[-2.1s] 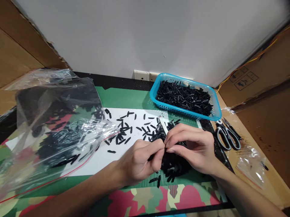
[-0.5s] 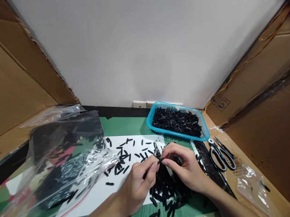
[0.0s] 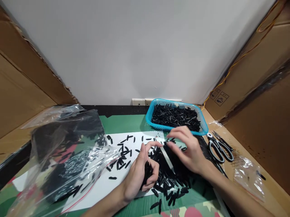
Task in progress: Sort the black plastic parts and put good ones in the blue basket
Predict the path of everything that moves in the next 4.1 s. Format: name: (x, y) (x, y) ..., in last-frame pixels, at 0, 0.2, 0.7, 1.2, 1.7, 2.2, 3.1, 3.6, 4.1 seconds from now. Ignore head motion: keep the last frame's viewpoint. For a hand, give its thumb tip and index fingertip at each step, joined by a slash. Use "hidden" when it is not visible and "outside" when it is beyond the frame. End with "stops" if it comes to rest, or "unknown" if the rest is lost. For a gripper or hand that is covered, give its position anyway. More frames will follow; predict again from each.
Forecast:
handful of black plastic parts: (148, 171) (150, 173) (149, 171) (149, 171) (149, 168) (149, 170) (149, 172) (152, 175) (150, 172)
left hand: (147, 143)/(162, 148) (149, 145)/(160, 146) (156, 147)/(159, 155) (154, 150)/(156, 160) (155, 147)/(152, 164) (155, 148)/(152, 166) (150, 144)/(161, 150) (156, 148)/(164, 157) (157, 150)/(155, 165)
right hand: (170, 142)/(167, 138) (155, 168)/(152, 168) (164, 152)/(166, 155) (163, 152)/(161, 153) (163, 152)/(161, 156) (163, 153)/(160, 154) (164, 149)/(160, 151) (156, 166)/(158, 169) (163, 151)/(166, 155)

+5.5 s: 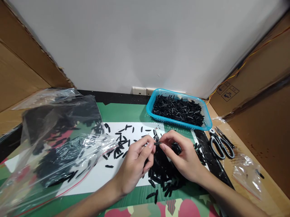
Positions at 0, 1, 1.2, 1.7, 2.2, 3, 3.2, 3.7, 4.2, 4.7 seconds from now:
handful of black plastic parts: (146, 162) (144, 157) (145, 160) (142, 157) (145, 160) (149, 164) stops
left hand: (155, 141)/(154, 153) (158, 145)/(153, 160) (159, 149)/(151, 164) (154, 146)/(151, 159) (157, 144)/(156, 160) (154, 138)/(161, 141) (152, 138)/(159, 141) (157, 141)/(154, 156) (156, 140)/(154, 156) (156, 142)/(153, 158)
right hand: (162, 145)/(161, 146) (162, 150)/(156, 147) (160, 150)/(157, 150) (169, 138)/(169, 143) (179, 127)/(177, 128) (152, 161)/(152, 164) (156, 153)/(155, 158) (163, 141)/(162, 146) (163, 146)/(161, 148) (163, 146)/(161, 147)

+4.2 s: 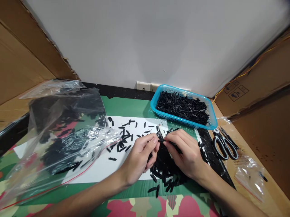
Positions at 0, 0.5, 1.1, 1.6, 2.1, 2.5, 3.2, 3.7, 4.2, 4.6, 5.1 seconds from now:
left hand: (159, 136)/(156, 151) (160, 137)/(156, 153) (154, 133)/(158, 146) (157, 135)/(163, 136) (162, 137)/(162, 149) (161, 138)/(158, 153) (155, 134)/(158, 149) (164, 142)/(161, 157) (162, 142)/(160, 152) (159, 140)/(160, 152) (152, 133)/(163, 145)
right hand: (166, 142)/(164, 143) (166, 142)/(164, 143) (189, 121)/(188, 121) (155, 155)/(152, 155) (168, 135)/(169, 139) (166, 143)/(163, 140) (188, 128)/(186, 131) (172, 144)/(170, 151) (170, 145)/(164, 145) (171, 146)/(165, 145) (180, 128)/(177, 122)

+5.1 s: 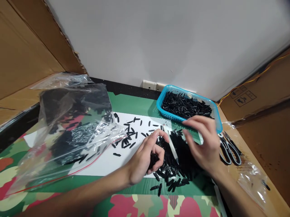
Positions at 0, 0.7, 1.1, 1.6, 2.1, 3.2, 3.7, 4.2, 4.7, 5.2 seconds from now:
small black plastic part: hidden hidden (169, 137) (167, 139) (166, 141) (167, 141) (168, 137) (170, 137) (169, 140) (171, 150)
right hand: (186, 128)/(184, 122) (166, 149)/(163, 150) (174, 137)/(173, 140) (172, 140)/(170, 141) (168, 141)/(164, 141) (170, 145)/(166, 143) (173, 142)/(166, 138) (175, 141)/(170, 140) (174, 148)/(169, 145) (177, 165)/(168, 157)

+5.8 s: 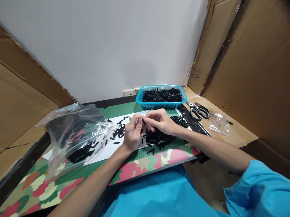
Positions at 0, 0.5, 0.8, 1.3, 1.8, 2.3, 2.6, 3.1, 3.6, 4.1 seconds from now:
left hand: (143, 119)/(145, 123) (144, 119)/(145, 122) (143, 122)/(144, 124) (145, 118)/(145, 123) (148, 118)/(147, 124) (145, 116)/(145, 122) (142, 115)/(141, 122) (140, 114)/(140, 122) (134, 111)/(144, 119) (142, 114)/(145, 119)
right hand: (142, 120)/(146, 126) (144, 121)/(148, 126) (144, 121)/(149, 127) (144, 120)/(149, 127) (145, 121)/(149, 127) (142, 120)/(148, 126) (140, 120)/(146, 124) (143, 115)/(149, 121) (157, 100)/(158, 97) (142, 125)/(143, 127)

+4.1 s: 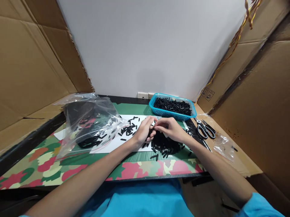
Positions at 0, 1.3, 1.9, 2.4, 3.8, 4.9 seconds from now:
small black plastic part: (154, 128) (156, 121) (157, 120) hidden hidden hidden
left hand: (156, 117)/(157, 122) (157, 119)/(153, 124) (157, 119)/(154, 124) (152, 115)/(156, 121) (153, 115)/(151, 124) (154, 115)/(153, 123)
right hand: (154, 127)/(154, 129) (157, 121)/(158, 122) (158, 120)/(158, 120) (158, 120)/(159, 123) (155, 120)/(154, 123) (158, 117)/(156, 122)

